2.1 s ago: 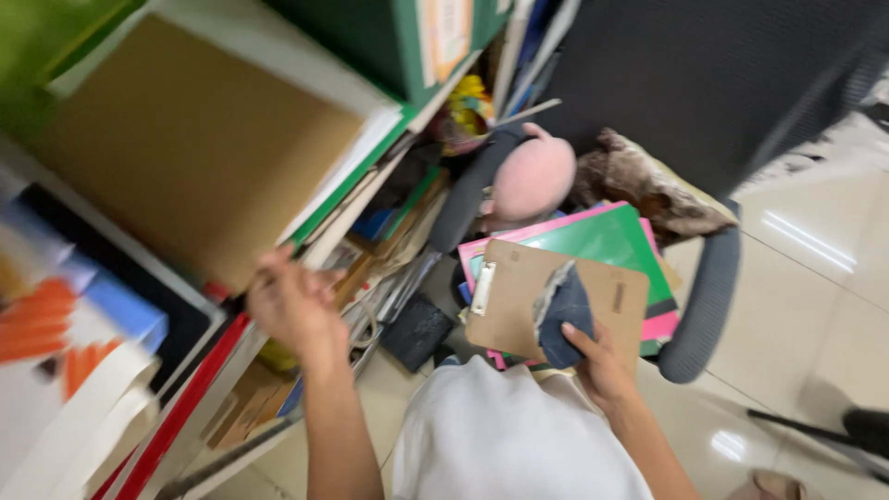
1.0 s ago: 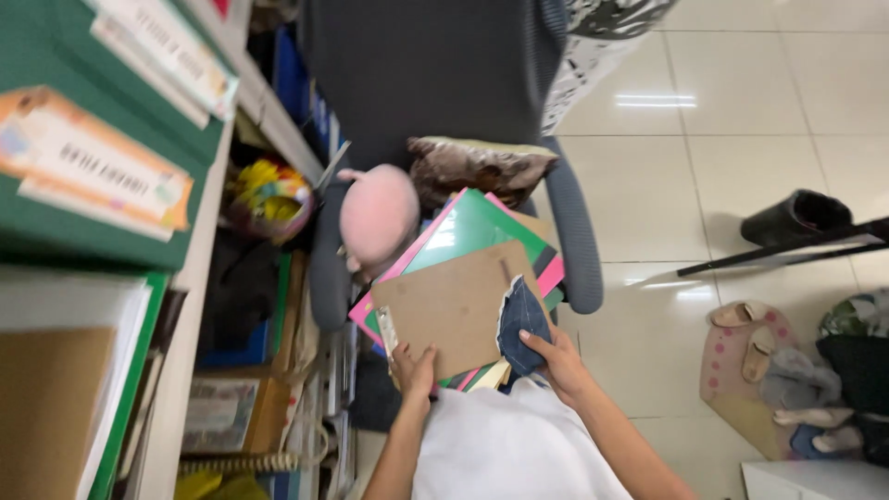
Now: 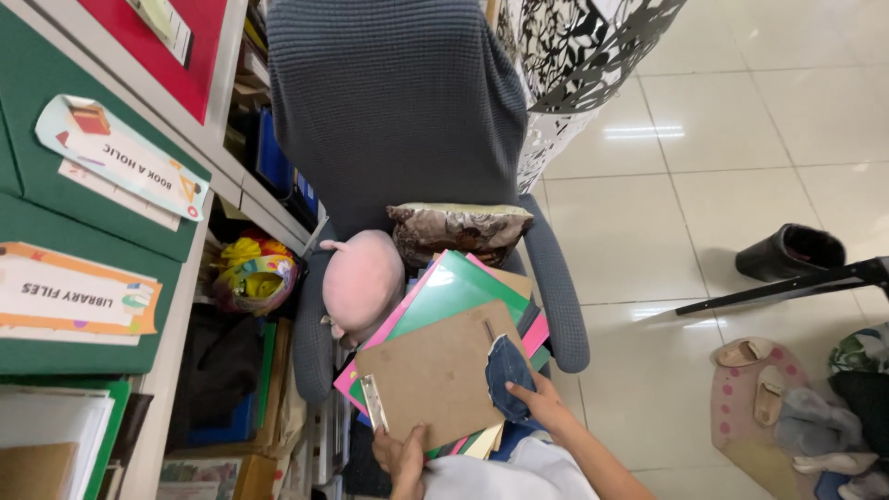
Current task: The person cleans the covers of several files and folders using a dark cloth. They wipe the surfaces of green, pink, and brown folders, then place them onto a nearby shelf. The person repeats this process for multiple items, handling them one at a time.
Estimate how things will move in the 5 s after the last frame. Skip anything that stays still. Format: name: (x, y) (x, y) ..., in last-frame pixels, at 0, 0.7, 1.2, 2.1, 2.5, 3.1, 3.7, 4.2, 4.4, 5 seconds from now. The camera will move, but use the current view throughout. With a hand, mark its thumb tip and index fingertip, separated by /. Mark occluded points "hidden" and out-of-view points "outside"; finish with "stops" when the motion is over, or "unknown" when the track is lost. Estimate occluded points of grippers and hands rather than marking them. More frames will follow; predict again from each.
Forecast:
brown clipboard with metal clip: (442, 378) (440, 377) (451, 369) (457, 394) (472, 397) (475, 387) (469, 388) (466, 382) (464, 378) (461, 376)
dark blue denim cloth: (510, 379) (505, 381) (516, 377) (492, 388) (501, 355) (464, 305) (503, 328) (489, 349) (500, 340) (493, 409)
left hand: (423, 424)/(378, 428) (420, 425)/(376, 429) (411, 431)/(378, 433) (422, 440)/(415, 416) (431, 437)/(426, 422) (445, 437)/(436, 419) (451, 447)/(439, 426) (450, 438)/(438, 425) (448, 438)/(433, 421) (419, 411)/(407, 394)
right hand: (508, 386)/(512, 364) (505, 387)/(508, 373) (515, 387)/(517, 376) (502, 417)/(508, 390) (498, 374)/(506, 338) (473, 324)/(464, 300) (510, 347)/(511, 317) (502, 369)/(491, 345) (502, 370)/(501, 339) (515, 442)/(490, 401)

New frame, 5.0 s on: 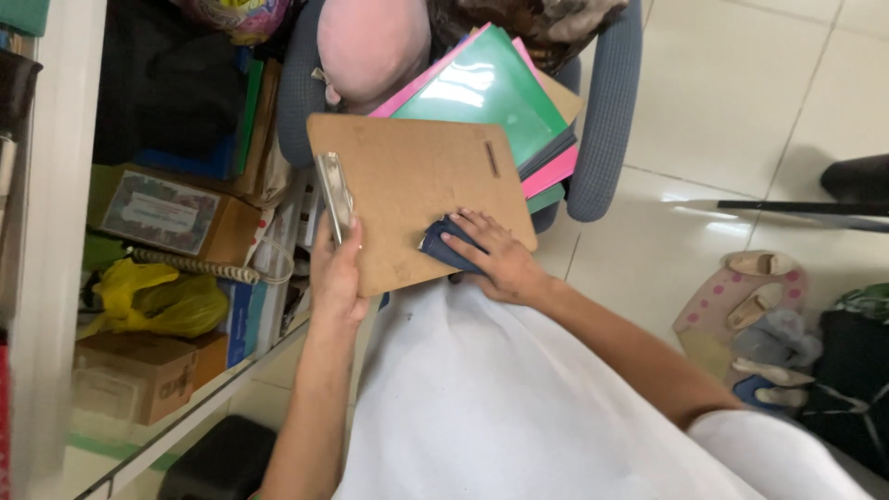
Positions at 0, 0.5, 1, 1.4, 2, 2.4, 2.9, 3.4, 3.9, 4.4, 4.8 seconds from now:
brown clipboard with metal clip: (421, 199) (491, 124) (454, 173) (477, 184) (465, 184) (477, 191) (426, 192) (453, 167) (456, 138) (321, 157) (282, 123)
dark blue denim cloth: (449, 244) (588, 168) (594, 210) (447, 246) (548, 70) (388, 204) (471, 178) (448, 256) (636, 114) (457, 217) (452, 213)
left hand: (359, 221)/(355, 202) (363, 216)/(359, 193) (421, 214)/(431, 197) (418, 246)/(436, 226) (419, 280)/(439, 235) (423, 272)/(435, 245) (389, 266)/(402, 230) (409, 240)/(442, 229) (358, 211)/(291, 159) (289, 259)/(306, 244) (250, 294)/(278, 301)
right hand: (462, 282)/(446, 235) (553, 179)/(567, 141) (606, 208)/(620, 204) (471, 253)/(461, 212) (565, 81)/(569, 37) (421, 206)/(384, 180) (491, 212)/(492, 173) (456, 308)/(438, 260) (593, 130)/(625, 109) (416, 212)/(422, 174) (423, 216)/(416, 175)

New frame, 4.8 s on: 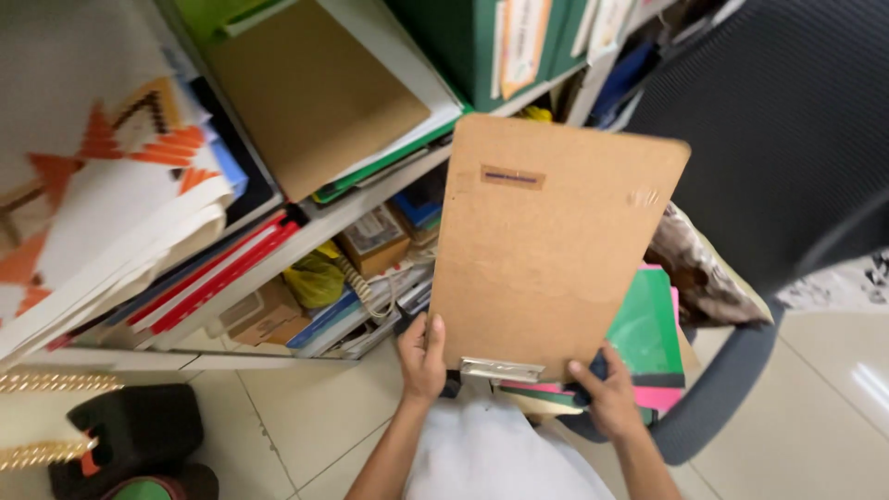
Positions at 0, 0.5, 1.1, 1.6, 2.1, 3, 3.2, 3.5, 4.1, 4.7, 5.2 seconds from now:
brown clipboard with metal clip: (545, 250) (426, 163) (374, 77) (382, 97) (348, 101) (357, 100) (372, 105) (375, 100) (380, 97) (384, 104) (349, 92)
dark blue denim cloth: (590, 378) (538, 301) (474, 160) (464, 161) (448, 138) (461, 144) (462, 169) (466, 170) (475, 160) (471, 173) (469, 120)
left hand: (438, 319)/(441, 338) (373, 285)/(394, 282) (362, 221)/(306, 199) (361, 202)/(307, 171) (362, 193)/(305, 173) (362, 193)/(297, 167) (355, 192)/(297, 164) (365, 190)/(308, 168) (372, 190)/(312, 160) (369, 189)/(307, 158) (368, 200)/(308, 179)
right hand: (572, 364)/(580, 335) (535, 264)/(529, 244) (473, 106)/(465, 107) (462, 113)/(457, 117) (420, 102)/(442, 92) (438, 110)/(462, 95) (449, 132)/(458, 110) (454, 138)/(464, 104) (460, 124)/(461, 95) (457, 138)/(474, 118) (446, 127)/(473, 84)

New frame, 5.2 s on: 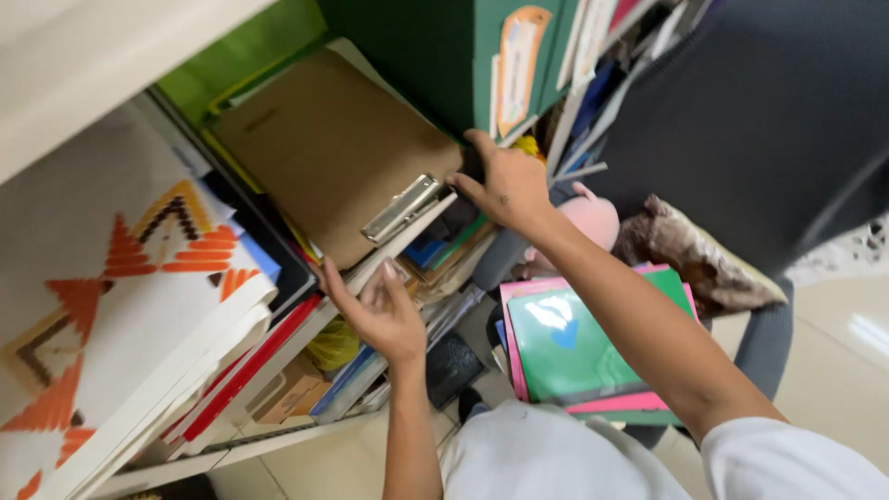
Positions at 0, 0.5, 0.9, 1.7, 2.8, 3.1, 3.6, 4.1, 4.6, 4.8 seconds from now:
brown clipboard with metal clip: (338, 153) (327, 188) stops
dark blue denim cloth: (472, 169) (603, 357) (653, 461) outside (673, 362) (579, 339) (622, 331) (555, 339) (637, 305) (716, 306)
green folder with blue sticker: (600, 337) (600, 337) (589, 333) (589, 325) (594, 327) (584, 327) stops
left hand: (389, 269)/(324, 259) (515, 369)/(505, 344) (519, 376)/(505, 364) (533, 357)/(524, 354) (532, 349)/(537, 347) (529, 358)/(533, 360) (534, 351)/(538, 355) (535, 364)/(541, 369) (533, 361)/(541, 366) (530, 349)/(536, 352)
right hand: (451, 180)/(470, 135) (601, 357)/(620, 336) (655, 460)/(673, 453) outside (670, 381)/(691, 358) (567, 371)/(575, 339) (621, 359)/(631, 329) (571, 359)/(557, 332) (635, 315)/(640, 286) (737, 319)/(738, 291)

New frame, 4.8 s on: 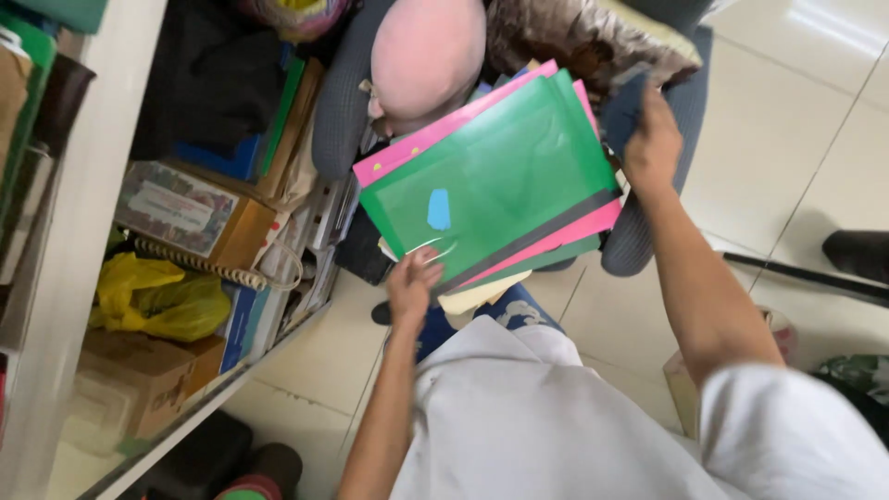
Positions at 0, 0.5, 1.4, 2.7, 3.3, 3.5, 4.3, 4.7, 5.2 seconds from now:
dark blue denim cloth: (625, 114) (751, 211) (466, 236) (542, 123) (438, 235) (474, 179) (661, 288) (613, 282) (559, 285)
clear plastic cover sheet: (486, 178) (497, 183) (485, 169) (483, 181) (495, 185) (495, 185) (495, 185) (495, 185) (508, 208)
green folder with blue sticker: (486, 181) (486, 181) (486, 181) (486, 181) (486, 181) (486, 181) (486, 181) (486, 181) (503, 215)
left hand: (420, 256)/(431, 253) (441, 265)/(472, 240) (478, 274)/(430, 235) (486, 269)/(406, 236) (483, 272)/(422, 235) (485, 275)/(414, 235) (479, 248)/(424, 186) (482, 250)/(432, 210) (472, 280)/(433, 248)
right hand: (653, 122)/(650, 83) (772, 214)/(803, 184) (474, 254)/(456, 219) (515, 155)/(499, 125) (425, 250)/(404, 230) (466, 192)/(447, 163) (682, 270)/(673, 262) (634, 260)/(614, 253) (544, 285)/(546, 281)

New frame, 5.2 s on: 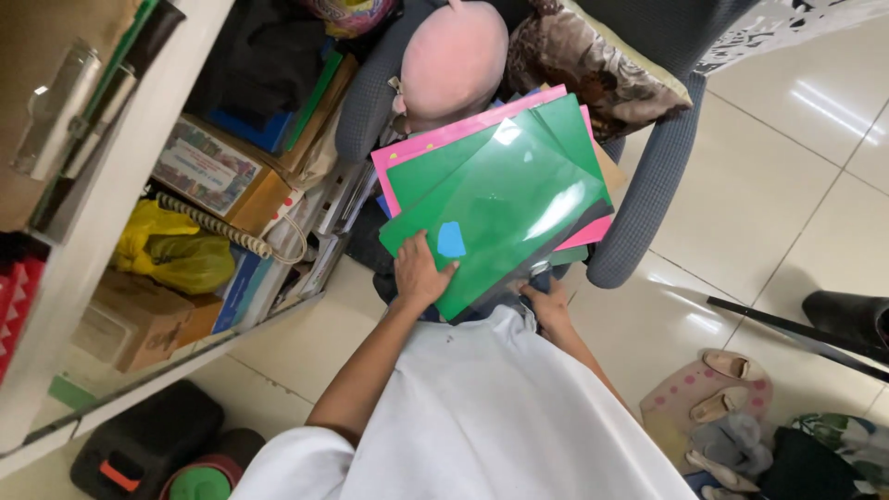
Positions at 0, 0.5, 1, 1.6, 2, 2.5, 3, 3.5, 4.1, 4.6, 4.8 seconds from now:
dark blue denim cloth: (535, 289) (538, 260) (627, 188) outside outside outside outside (73, 65) (98, 81) (87, 72) (80, 64)
clear plastic cover sheet: (500, 215) (493, 213) (470, 71) (229, 98) (126, 58) (65, 35) (35, 9) (28, 10) (38, 10) (29, 0) outside
green folder with blue sticker: (495, 218) (475, 236) (473, 249) stops
left hand: (455, 266)/(424, 230) (416, 272)/(416, 250) (274, 390)/(166, 266) (106, 298)/outside (103, 304)/outside (100, 249)/outside (87, 222)/outside (134, 206)/outside (109, 160)/(34, 154) (93, 169)/(14, 157) (99, 165)/(14, 143)
right hand: (521, 285)/(524, 283) (511, 266)/(523, 224) (577, 200)/(601, 83) (175, 19)/outside outside outside outside (122, 67)/outside (146, 77)/(28, 58) (146, 70)/(28, 60) (137, 71)/outside

